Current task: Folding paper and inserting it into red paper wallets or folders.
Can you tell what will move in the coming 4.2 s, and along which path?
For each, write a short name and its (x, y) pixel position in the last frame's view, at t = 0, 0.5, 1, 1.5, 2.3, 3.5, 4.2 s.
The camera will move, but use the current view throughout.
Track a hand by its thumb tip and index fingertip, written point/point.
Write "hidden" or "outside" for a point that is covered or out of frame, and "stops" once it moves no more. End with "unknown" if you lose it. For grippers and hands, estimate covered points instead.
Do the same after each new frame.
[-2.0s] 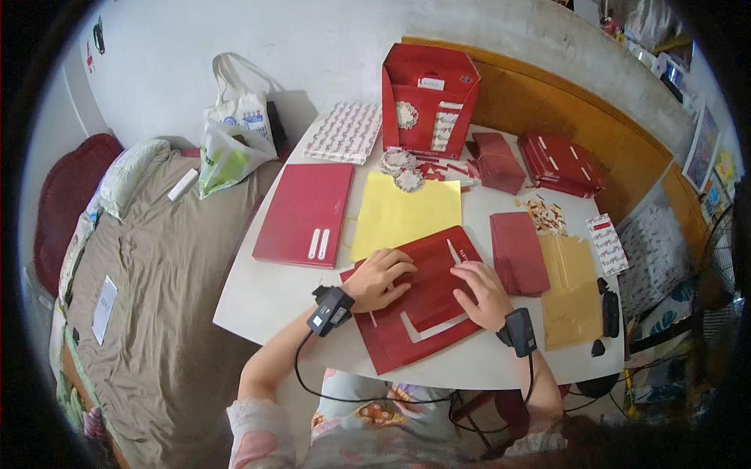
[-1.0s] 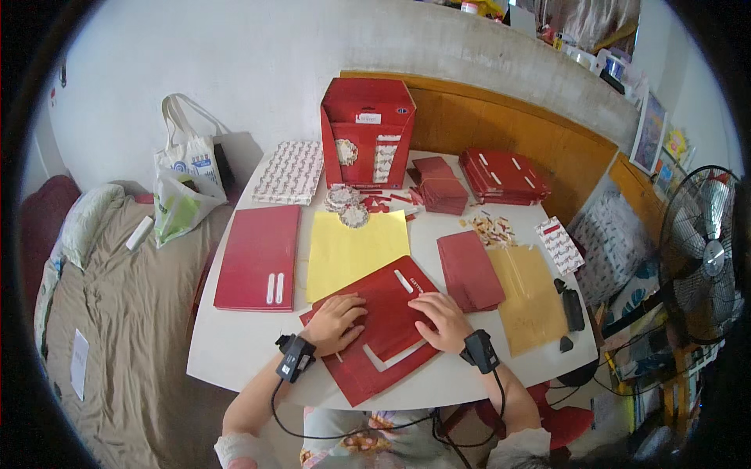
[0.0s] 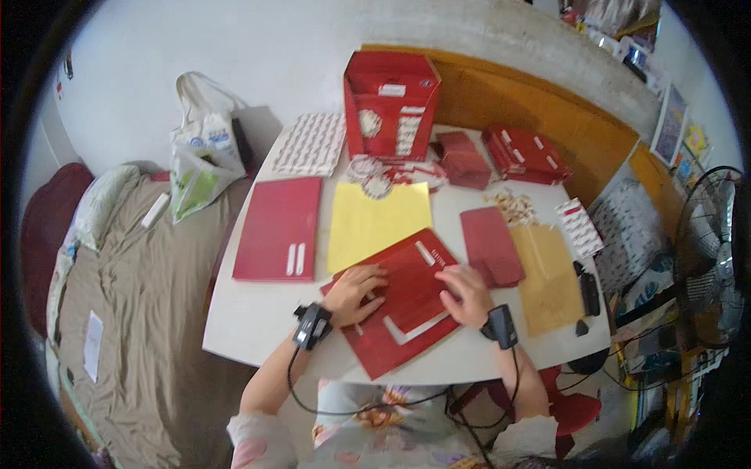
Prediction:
left hand: (380, 302)/(384, 286) (378, 307)/(383, 291) (378, 301)/(382, 286) (379, 313)/(376, 280) (375, 300)/(373, 276) (388, 328)/(381, 280) (388, 315)/(381, 276)
right hand: (445, 291)/(441, 274) (440, 300)/(438, 282) (443, 294)/(440, 278) (442, 298)/(441, 281) (443, 306)/(445, 294) (436, 311)/(438, 298) (431, 316)/(434, 295)

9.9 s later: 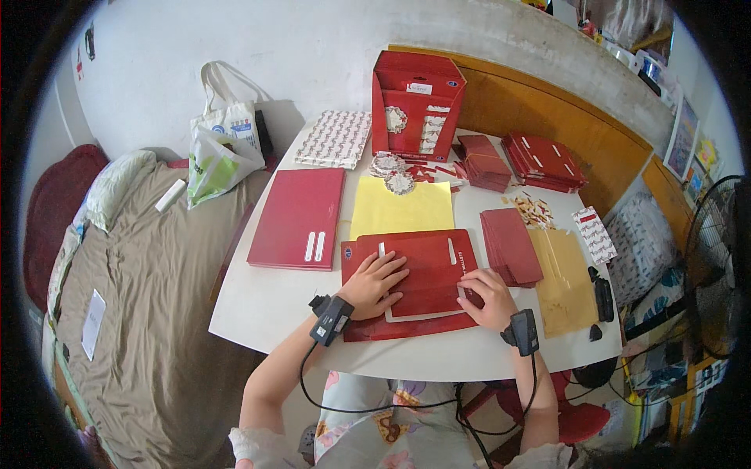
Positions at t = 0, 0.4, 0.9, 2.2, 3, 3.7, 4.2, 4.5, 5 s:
left hand: (397, 296)/(406, 269) (397, 299)/(405, 272) (396, 299)/(404, 273) (394, 301)/(402, 276) (397, 282)/(392, 244) (405, 283)/(413, 255) (414, 293)/(415, 257) (411, 289)/(424, 258) (411, 291)/(422, 259)
right hand: (461, 299)/(463, 286) (458, 303)/(460, 290) (459, 301)/(460, 287) (460, 306)/(461, 293) (457, 298)/(461, 273) (441, 285)/(447, 247) (439, 284)/(434, 258) stops

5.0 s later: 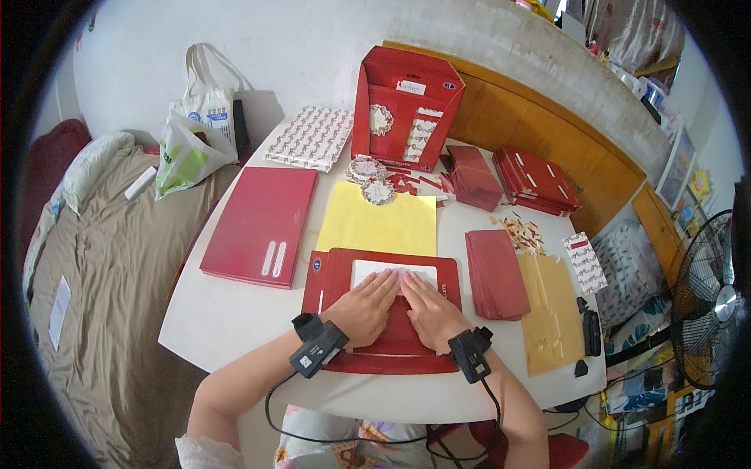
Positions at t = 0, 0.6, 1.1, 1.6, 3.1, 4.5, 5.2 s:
left hand: (383, 314)/(398, 280) (390, 319)/(384, 278) (392, 324)/(391, 282) (388, 323)/(388, 290) (389, 308)/(389, 303) (384, 335)/(386, 290) (384, 336)/(372, 282)
right hand: (411, 310)/(406, 277) (414, 312)/(420, 278) (412, 311)/(416, 283) (415, 309)/(415, 288) (420, 327)/(414, 298) (420, 331)/(422, 291) (421, 330)/(428, 288)

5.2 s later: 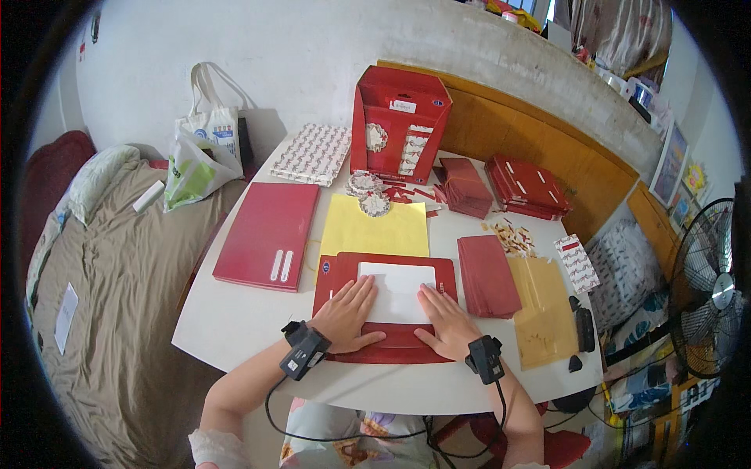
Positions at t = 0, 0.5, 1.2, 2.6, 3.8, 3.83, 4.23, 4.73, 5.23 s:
red die-cut cardboard wallet holder: (385, 308) (389, 321) (389, 316) (393, 316) (380, 327) (380, 329) (375, 320) stops
yellow rubber band: (313, 256) (313, 256) (313, 256) (313, 256) (313, 256) (313, 256) (425, 270) (440, 251) (428, 241)
left hand: (383, 336)/(371, 286) (385, 330)/(401, 301) (385, 347)/(374, 323) (364, 291)/(336, 275) (352, 302)/(369, 275) (354, 302)/(373, 277) (354, 291)/(379, 271) (358, 292)/(382, 275) (361, 292)/(375, 278)
right hand: (417, 330)/(423, 290) (433, 296)/(440, 278) (434, 286)/(441, 289) (447, 310)/(439, 304) (442, 300)/(440, 288) (442, 300)/(439, 287) (435, 301)/(426, 286) (455, 266)/(452, 249) (431, 263)/(427, 247)

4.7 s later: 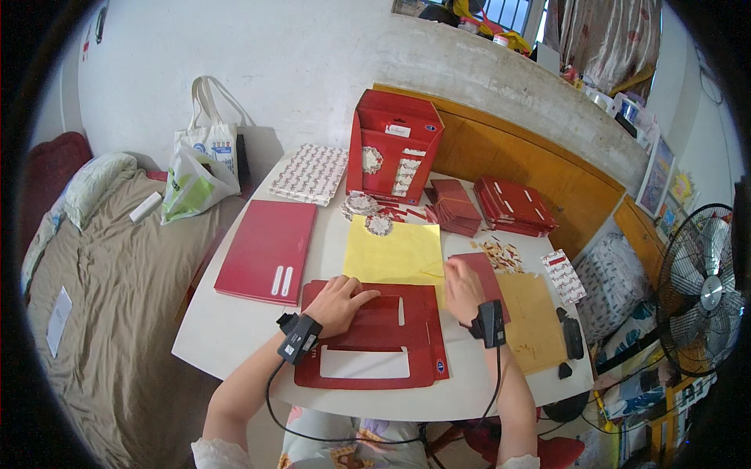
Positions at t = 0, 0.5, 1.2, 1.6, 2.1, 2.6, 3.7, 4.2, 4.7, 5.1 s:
yellow rubber band: (433, 269) (422, 259) stops
left hand: (355, 307)/(378, 291) (358, 307)/(371, 294) (370, 333)/(364, 321) (373, 326)/(374, 298) (373, 329)/(375, 307) (367, 334)/(366, 319) (368, 338)/(368, 316) (365, 350)/(370, 315) (361, 349)/(365, 310) (365, 337)/(369, 308)
right hand: (447, 283)/(444, 266) (424, 279)/(420, 264) (406, 327)/(394, 318) (393, 323)/(390, 299) (395, 325)/(390, 306) (394, 330)/(388, 314) (406, 337)/(394, 318) (401, 347)/(396, 327) (405, 345)/(402, 325) (403, 338)/(401, 317)

